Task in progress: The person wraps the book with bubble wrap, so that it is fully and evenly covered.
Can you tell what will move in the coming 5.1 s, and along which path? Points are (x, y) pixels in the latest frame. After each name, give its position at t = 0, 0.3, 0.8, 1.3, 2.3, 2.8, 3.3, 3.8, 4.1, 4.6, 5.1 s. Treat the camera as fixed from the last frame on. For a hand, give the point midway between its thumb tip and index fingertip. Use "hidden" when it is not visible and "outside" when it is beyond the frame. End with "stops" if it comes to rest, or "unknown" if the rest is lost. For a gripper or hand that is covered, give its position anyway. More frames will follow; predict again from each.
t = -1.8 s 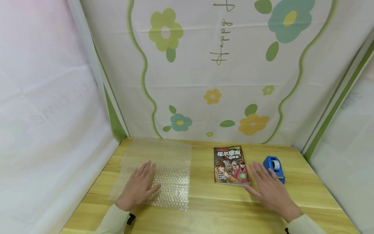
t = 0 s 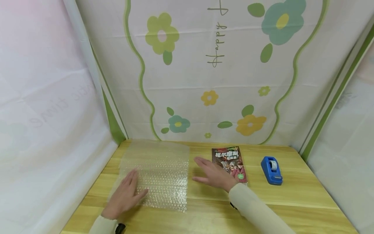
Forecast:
clear bubble wrap sheet: (153, 173) (153, 173) (153, 173) (153, 174) (156, 175) (157, 175) (158, 177) (161, 179) stops
left hand: (140, 182) (138, 185) (138, 188) (139, 190) (139, 190) (130, 190) (131, 192) (132, 191) (131, 191) (133, 193) (132, 190)
right hand: (194, 169) (189, 170) (181, 174) (180, 179) (182, 182) (184, 169) (184, 175) (187, 185) (190, 176) (191, 175) (191, 182)

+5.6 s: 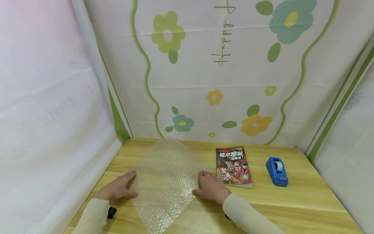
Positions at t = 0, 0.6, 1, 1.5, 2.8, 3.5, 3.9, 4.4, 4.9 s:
left hand: (135, 185) (135, 185) (135, 183) (135, 183) (162, 167) (188, 161) (201, 161) (212, 164) (216, 173)
right hand: (196, 184) (198, 178) (197, 178) (197, 178) (221, 168) (245, 166) (251, 167) (251, 168) (249, 171)

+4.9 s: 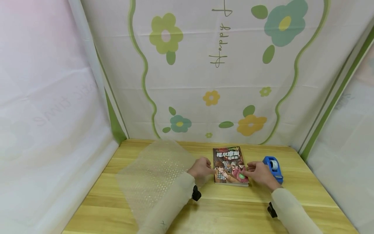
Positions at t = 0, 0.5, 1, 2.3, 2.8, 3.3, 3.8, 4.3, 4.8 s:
right hand: (246, 170) (244, 172) (244, 174) (244, 176) (246, 179) (245, 179) (245, 179) (246, 178) (247, 177)

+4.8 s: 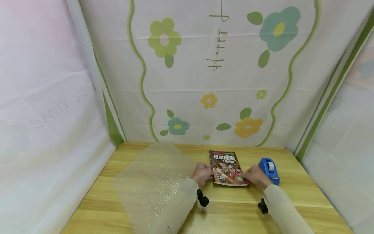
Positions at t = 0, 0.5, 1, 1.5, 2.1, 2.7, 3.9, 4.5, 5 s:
illustrated paperback book: (227, 168) (226, 163) (225, 160) (219, 158) (209, 158) (196, 160) (170, 166) (161, 169) (158, 172)
left hand: (214, 171) (212, 169) (210, 167) (203, 167) (194, 168) (181, 169) (153, 176) (143, 178) (140, 180)
right hand: (244, 179) (242, 176) (238, 173) (232, 172) (223, 173) (210, 172) (182, 180) (171, 184) (168, 187)

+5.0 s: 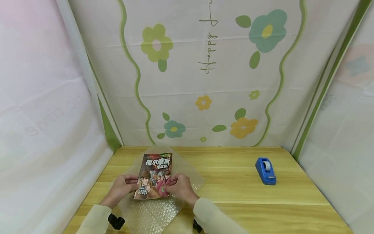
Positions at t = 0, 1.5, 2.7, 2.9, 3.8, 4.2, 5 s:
clear bubble wrap sheet: (156, 186) (156, 186) (155, 186) (155, 186) (159, 186) (169, 186) (192, 185)
illustrated paperback book: (154, 175) (155, 180) (154, 179) (154, 179) (158, 180) (168, 181) (192, 180)
left hand: (137, 183) (138, 189) (134, 187) (133, 189) (137, 191) (147, 191) (171, 191)
right hand: (164, 190) (165, 196) (179, 185) (179, 186) (184, 187) (194, 188) (218, 188)

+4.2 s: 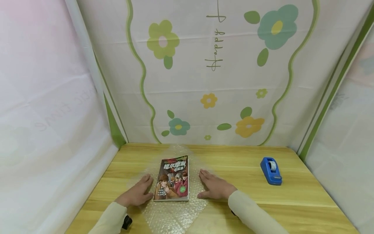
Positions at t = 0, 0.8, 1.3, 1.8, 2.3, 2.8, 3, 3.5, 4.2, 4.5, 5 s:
clear bubble wrap sheet: (174, 184) (197, 184) (205, 184) stops
illustrated paperback book: (172, 178) (197, 178) (205, 178) stops
left hand: (152, 188) (176, 189) (184, 187) (184, 187) (184, 187) (189, 180) (198, 179) (216, 182) (220, 187) stops
right hand: (198, 186) (223, 187) (231, 186) unknown

